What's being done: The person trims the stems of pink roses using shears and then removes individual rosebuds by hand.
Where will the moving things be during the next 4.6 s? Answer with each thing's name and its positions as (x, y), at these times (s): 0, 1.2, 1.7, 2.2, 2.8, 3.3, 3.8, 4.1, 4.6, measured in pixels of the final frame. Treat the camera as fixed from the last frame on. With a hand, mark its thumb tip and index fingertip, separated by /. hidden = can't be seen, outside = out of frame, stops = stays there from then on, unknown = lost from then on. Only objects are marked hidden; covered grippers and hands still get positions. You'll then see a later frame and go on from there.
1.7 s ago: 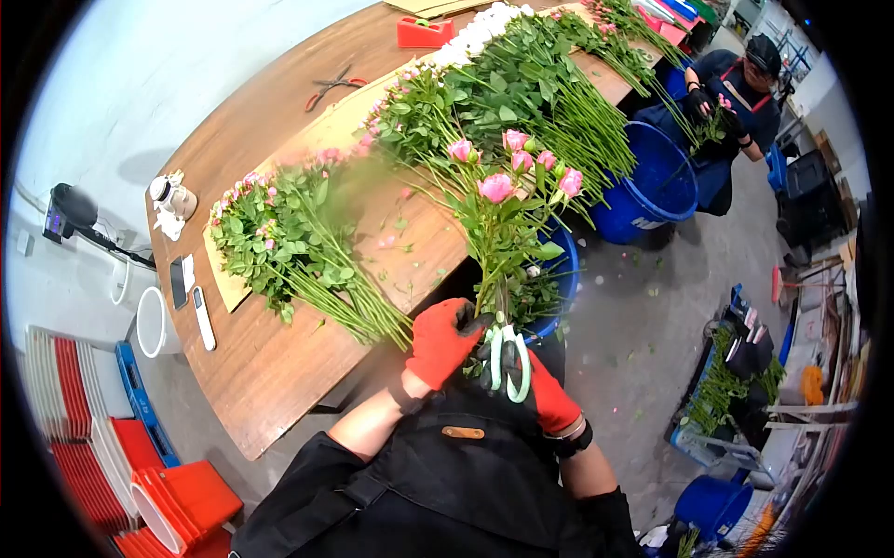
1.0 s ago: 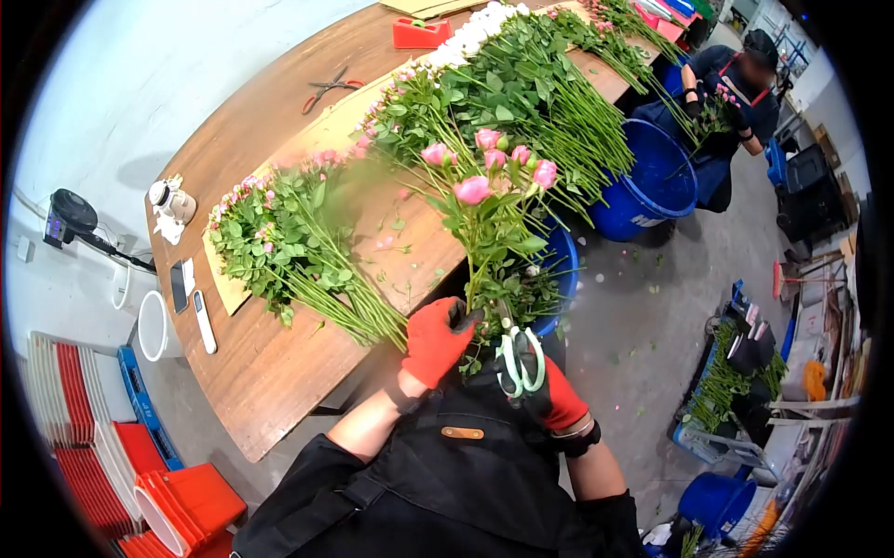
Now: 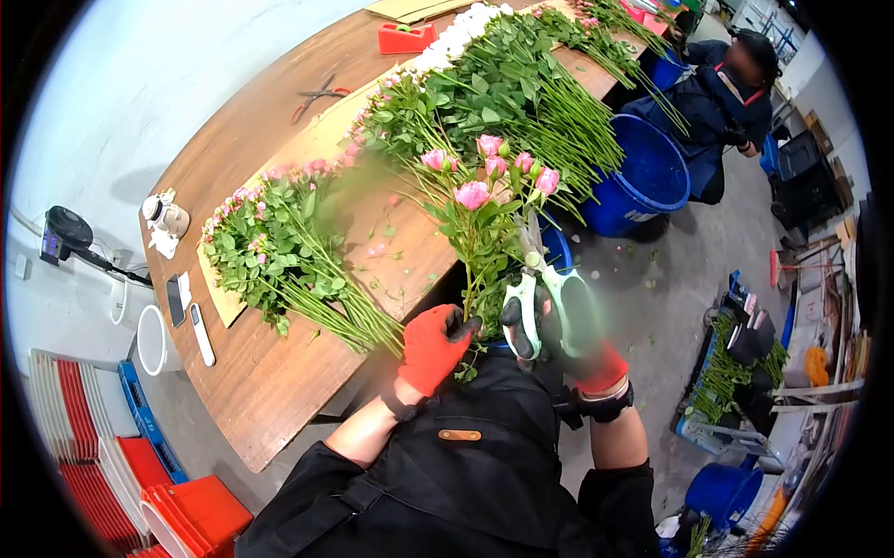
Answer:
pale green-handled shears: (539, 279) (513, 312) (512, 274) (535, 266) (432, 252) (441, 251) (477, 277) (478, 283) (466, 284)
pink spray rose stem: (483, 233) (469, 239) (473, 241) (419, 225) (373, 253) (374, 228) (393, 244) (387, 232) (401, 243)
left hand: (476, 325)/(455, 328) (473, 331)/(466, 317) (471, 333)/(466, 320) (436, 314)/(435, 295) (403, 320)/(411, 302) (398, 305)/(415, 301) (406, 315)/(420, 306) (409, 314)/(424, 308) (411, 320)/(424, 308)
right hand: (559, 297)/(525, 297) (518, 345)/(500, 312) (527, 284)/(495, 294) (539, 273)/(496, 283) (428, 256)/(437, 249) (444, 258)/(432, 261) (493, 320)/(479, 294) (499, 329)/(483, 300) (490, 293)/(460, 303)

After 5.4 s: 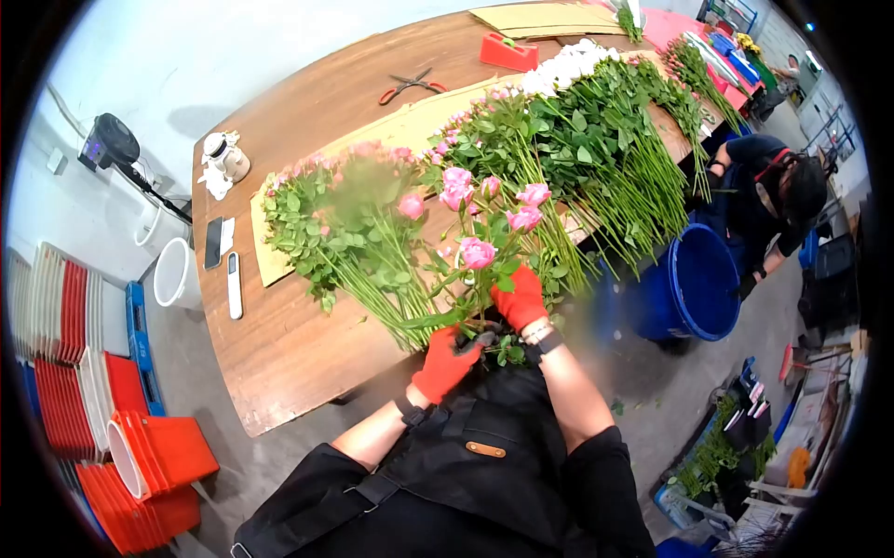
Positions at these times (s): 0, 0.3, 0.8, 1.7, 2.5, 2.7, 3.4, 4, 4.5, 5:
pink spray rose stem: (471, 265) (510, 283) (539, 382) (535, 394) (539, 393) (536, 393) (535, 400) (539, 410) (537, 392) (536, 385)
left hand: (484, 342)/(481, 326) (501, 356)/(499, 333) (528, 343)/(543, 320) (536, 371)/(544, 349) (540, 373)/(547, 350) (538, 369)/(540, 349) (536, 375)/(546, 360) (536, 393)/(555, 376) (534, 361)/(542, 350) (536, 360)/(543, 341)
right hand: (483, 276)/(500, 263) (535, 309)/(532, 287) (553, 397)/(549, 370) (548, 378)/(573, 348) (557, 373)/(579, 354) (551, 373)/(571, 353) (573, 372)/(593, 338) (582, 366)/(570, 350) (554, 365)/(566, 342) (565, 359)/(577, 340)

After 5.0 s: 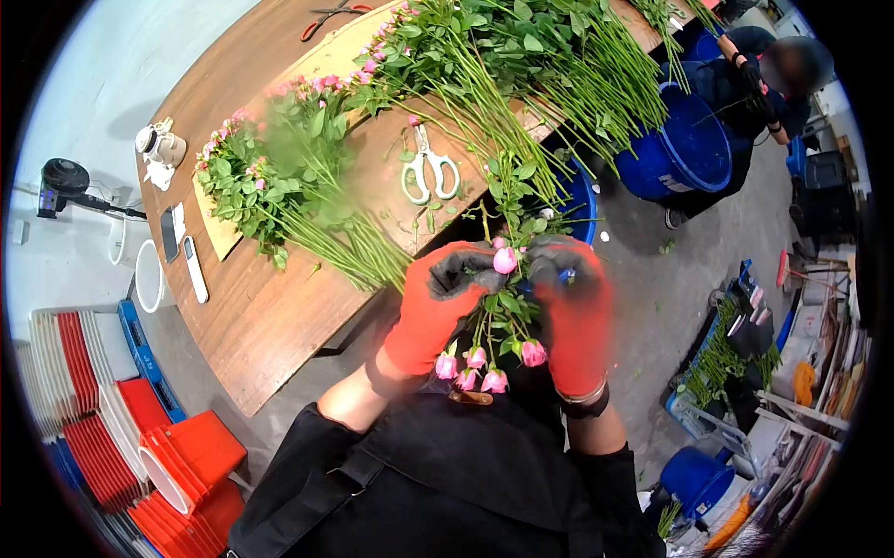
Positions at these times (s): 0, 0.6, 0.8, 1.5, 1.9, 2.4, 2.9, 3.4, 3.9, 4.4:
left hand: (492, 286)/(498, 261) (488, 287)/(493, 256) (492, 290)/(495, 259) (494, 285)/(500, 255) (498, 285)/(492, 257) (505, 307)/(513, 282) (482, 270)/(493, 257) (508, 283)/(516, 239) (492, 280)/(498, 254) (495, 295)/(503, 262)
right hand: (530, 281)/(542, 255) (523, 280)/(544, 252) (511, 287)/(527, 259) (521, 279)/(543, 249) (508, 283)/(531, 259) (528, 293)/(538, 260) (540, 326)/(530, 279) (517, 310)/(522, 274) (532, 293)/(539, 253) (538, 279)/(546, 252)

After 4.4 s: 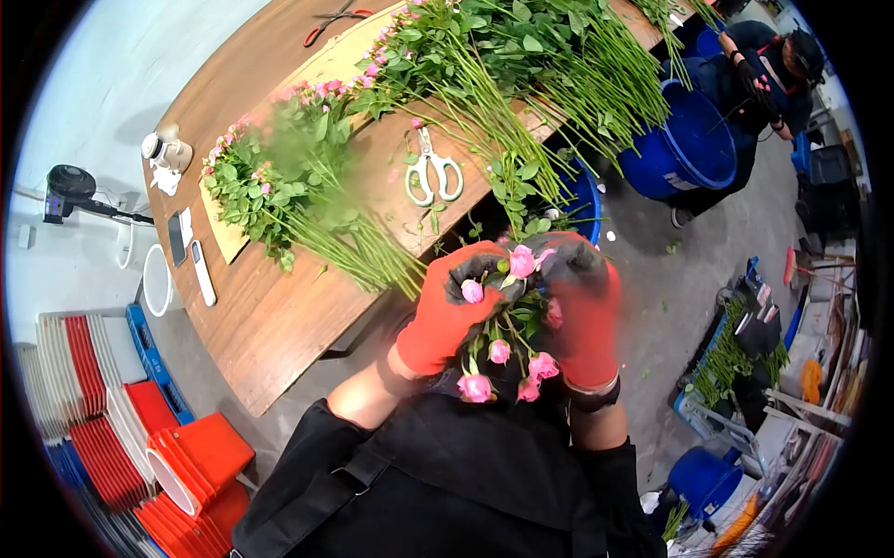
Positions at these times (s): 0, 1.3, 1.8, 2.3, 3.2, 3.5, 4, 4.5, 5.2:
pink spray rose stem: (511, 321) (522, 337) (502, 319) (505, 321) (503, 319) (489, 296) (505, 303) (496, 336) (497, 342)
left hand: (496, 294)/(503, 262) (513, 321)/(527, 297) (485, 295)/(499, 267) (488, 291)/(496, 266) (484, 282)/(496, 257) (468, 245)/(484, 239) (493, 314)/(517, 219) (493, 298)/(515, 261) (500, 293)/(496, 265)
right hand: (537, 278)/(545, 251) (553, 307)/(553, 284) (549, 274)/(545, 249) (515, 287)/(524, 258) (543, 271)/(534, 240) (552, 293)/(551, 242) (528, 299)/(527, 254) (512, 313)/(516, 265) (504, 293)/(532, 266)

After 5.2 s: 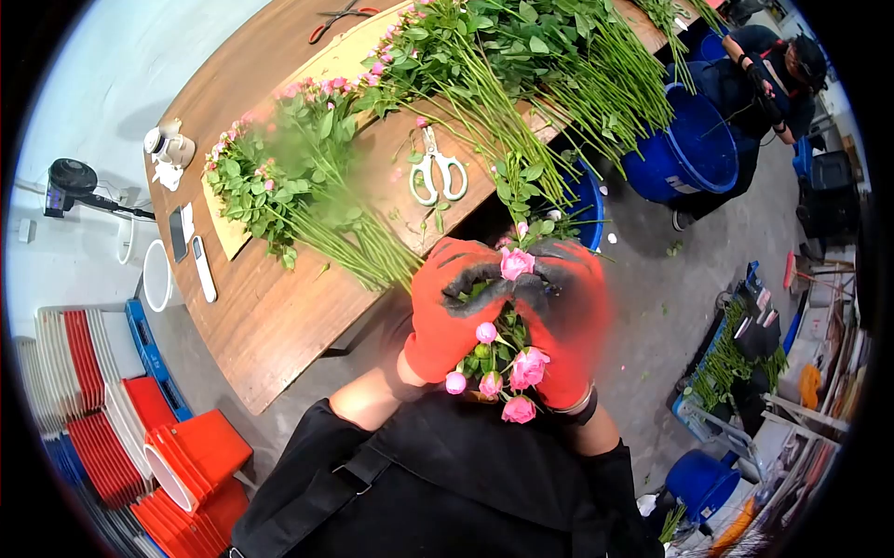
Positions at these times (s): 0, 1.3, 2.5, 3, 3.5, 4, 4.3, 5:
pink spray rose stem: (503, 342) (505, 343) (511, 351) (512, 343) (514, 342) (501, 328) stops
left hand: (505, 293)/(502, 265) (505, 291)/(515, 277) (511, 312)/(524, 289) (507, 315)/(521, 292) (505, 306)/(515, 284) (495, 283)/(496, 262) (498, 279)/(500, 262) (497, 277)/(512, 271)
right hand: (510, 293)/(539, 266) (545, 271)/(529, 260) (551, 305)/(546, 269) (557, 279)/(562, 239) (554, 288)/(544, 270) (507, 286)/(529, 247) (517, 282)/(528, 246) (527, 288)/(525, 244)

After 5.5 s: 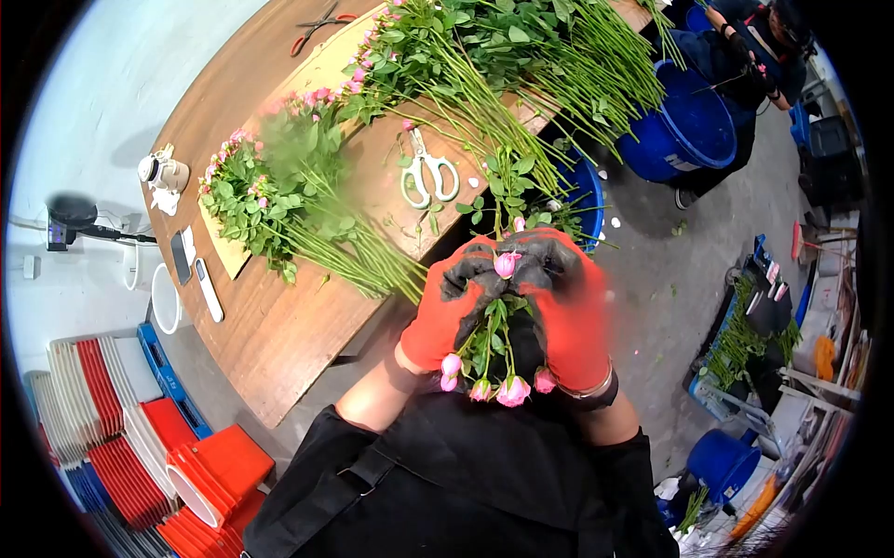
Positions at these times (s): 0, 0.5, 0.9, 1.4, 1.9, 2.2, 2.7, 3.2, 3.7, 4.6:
pink spray rose stem: (496, 332) (489, 316) (491, 318) (496, 304) (495, 322) (498, 317) (497, 329) (502, 332) (499, 335) (522, 356)
left hand: (486, 284)/(506, 273) (473, 251)/(497, 260) (481, 257)/(495, 255) (459, 243)/(474, 237) (505, 274)/(503, 240) (497, 272)/(493, 248) (504, 288)/(501, 257) (502, 290)/(504, 257) (499, 290)/(493, 261) (516, 321)/(532, 300)
right hand: (517, 283)/(516, 254) (535, 256)/(543, 229) (528, 263)/(526, 231) (527, 309)/(528, 254) (509, 297)/(518, 251) (522, 275)/(538, 239) (519, 281)/(532, 252) (524, 281)/(542, 240) (515, 288)/(535, 261) (554, 299)/(549, 270)

